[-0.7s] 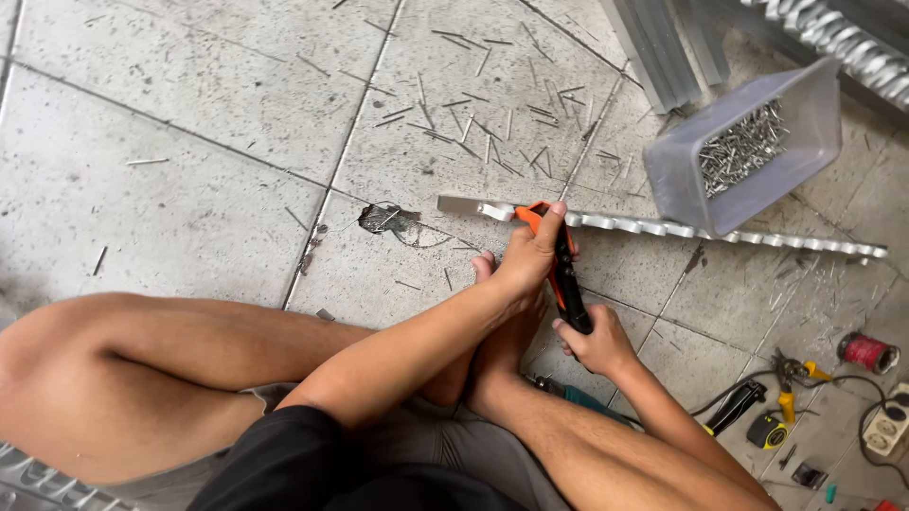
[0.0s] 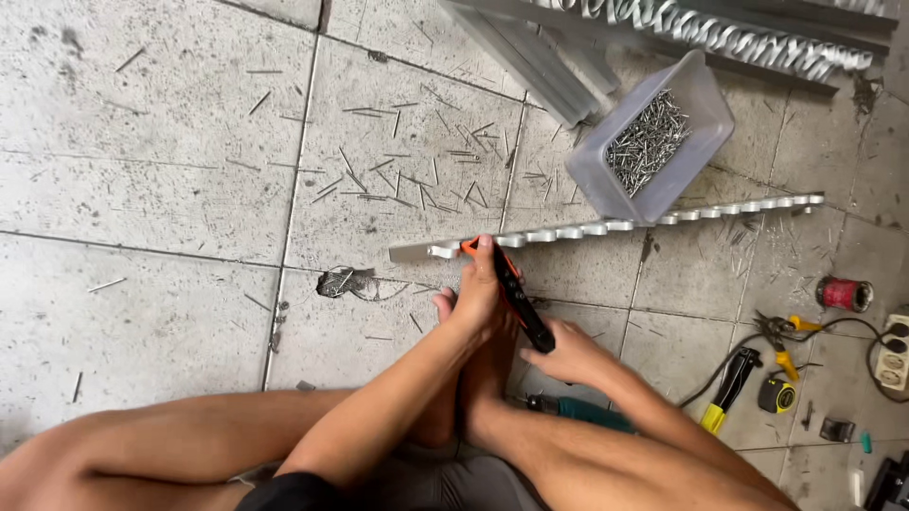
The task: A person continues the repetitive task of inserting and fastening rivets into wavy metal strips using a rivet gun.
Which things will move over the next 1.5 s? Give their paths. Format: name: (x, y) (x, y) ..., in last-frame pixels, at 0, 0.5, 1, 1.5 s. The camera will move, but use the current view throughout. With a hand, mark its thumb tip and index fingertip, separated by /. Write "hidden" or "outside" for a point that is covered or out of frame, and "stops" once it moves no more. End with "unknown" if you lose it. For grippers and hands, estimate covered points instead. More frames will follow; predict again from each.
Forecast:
left hand: (489, 236)/(504, 262) (486, 230)/(488, 251) (502, 231)/(507, 254) (489, 227)/(508, 254)

